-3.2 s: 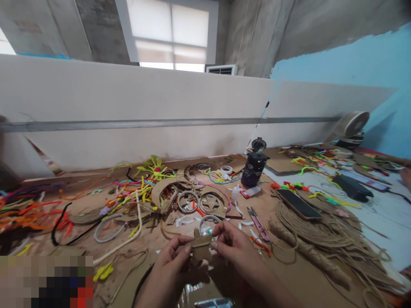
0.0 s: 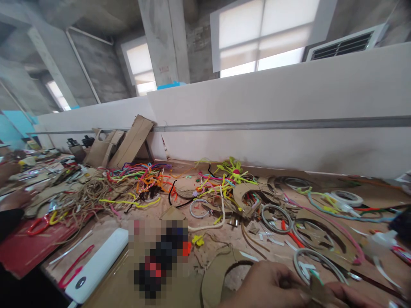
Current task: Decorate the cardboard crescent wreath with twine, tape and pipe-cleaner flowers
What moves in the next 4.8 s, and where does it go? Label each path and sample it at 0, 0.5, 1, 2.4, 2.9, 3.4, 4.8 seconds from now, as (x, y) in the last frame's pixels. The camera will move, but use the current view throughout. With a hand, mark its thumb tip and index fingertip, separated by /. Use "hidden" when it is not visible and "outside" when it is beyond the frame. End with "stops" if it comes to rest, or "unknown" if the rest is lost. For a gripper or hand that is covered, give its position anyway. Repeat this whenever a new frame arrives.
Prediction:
small cardboard star: (316, 292) (318, 294) (318, 290) (309, 285) (303, 282) (300, 281) (295, 278)
short piece of brown twine: hidden hidden (315, 294) (311, 285) (310, 287) (311, 289) hidden
left hand: outside/(314, 300) outside/(320, 305) (308, 297)/(318, 299) (308, 283)/(303, 283) unknown

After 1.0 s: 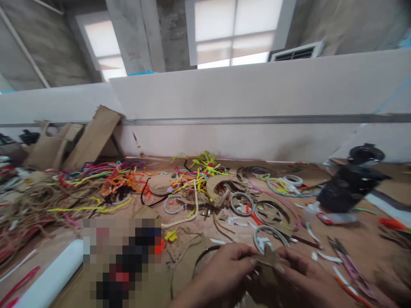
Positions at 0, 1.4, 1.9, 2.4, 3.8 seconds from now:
small cardboard star: (268, 261) (263, 258) (258, 257) (256, 257) (253, 255)
left hand: (261, 268)/(269, 268) (262, 257)/(258, 257) unknown

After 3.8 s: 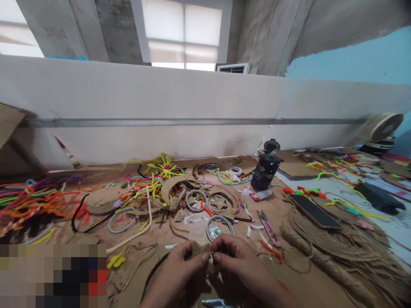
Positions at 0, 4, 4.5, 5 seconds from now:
small cardboard star: (201, 253) (159, 232) (159, 233) (171, 239)
left hand: (212, 256)/(205, 258) (164, 222)/(164, 220) (159, 237)/(161, 227) (176, 226)/(172, 224)

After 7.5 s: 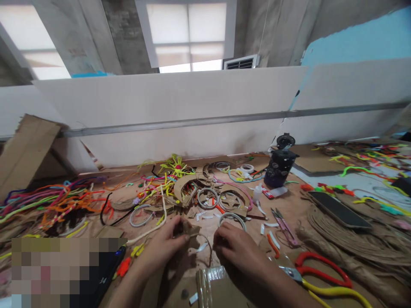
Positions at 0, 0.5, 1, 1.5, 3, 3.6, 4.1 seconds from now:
small cardboard star: (187, 230) (186, 231) (194, 241) (192, 236) stops
short piece of brown twine: (207, 240) (204, 236) (209, 243) (205, 251) (204, 232) (209, 232) (205, 229)
small white tape strip: hidden hidden hidden (187, 241) (179, 225) (198, 235) (187, 223)
left hand: (190, 237)/(192, 230) (188, 234)/(189, 219) (191, 246)/(194, 241) (185, 244)/(188, 242) (175, 235)/(176, 229) (188, 244)/(196, 234) (181, 232)/(186, 222)
right hand: (224, 247)/(216, 247) (222, 243)/(217, 248) (219, 232)/(219, 229) (219, 232)/(218, 222) (220, 228)/(219, 222) (219, 235)/(216, 227) (222, 226)/(219, 225)

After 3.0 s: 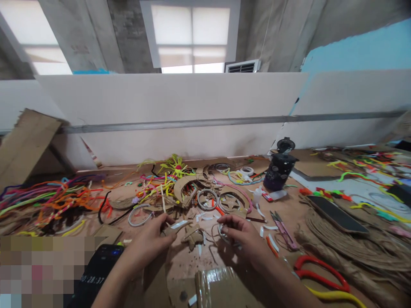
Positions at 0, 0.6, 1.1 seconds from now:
small white tape strip: (179, 225) (198, 235) (187, 223)
left hand: (175, 235)/(176, 229) (188, 245)/(196, 235) (181, 232)/(186, 222)

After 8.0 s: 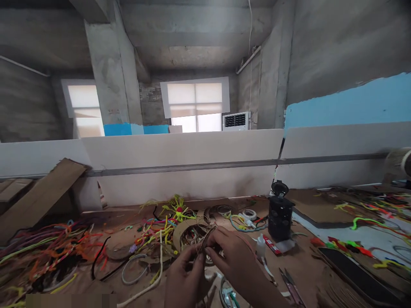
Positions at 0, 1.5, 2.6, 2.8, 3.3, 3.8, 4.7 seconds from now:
short piece of brown twine: (206, 239) (205, 241) (203, 246) stops
left hand: (207, 251)/(209, 247) (206, 255)/(209, 256) (203, 258)/(205, 263) (202, 259)/(205, 264) (201, 258)/(206, 261) (201, 256)/(204, 262) (200, 255)/(203, 260)
right hand: (212, 250)/(210, 252) (213, 252)/(210, 256) (210, 256)/(207, 259) (211, 255)/(209, 259) (211, 256)/(208, 261) (212, 255)/(209, 260) (210, 252)/(207, 257)

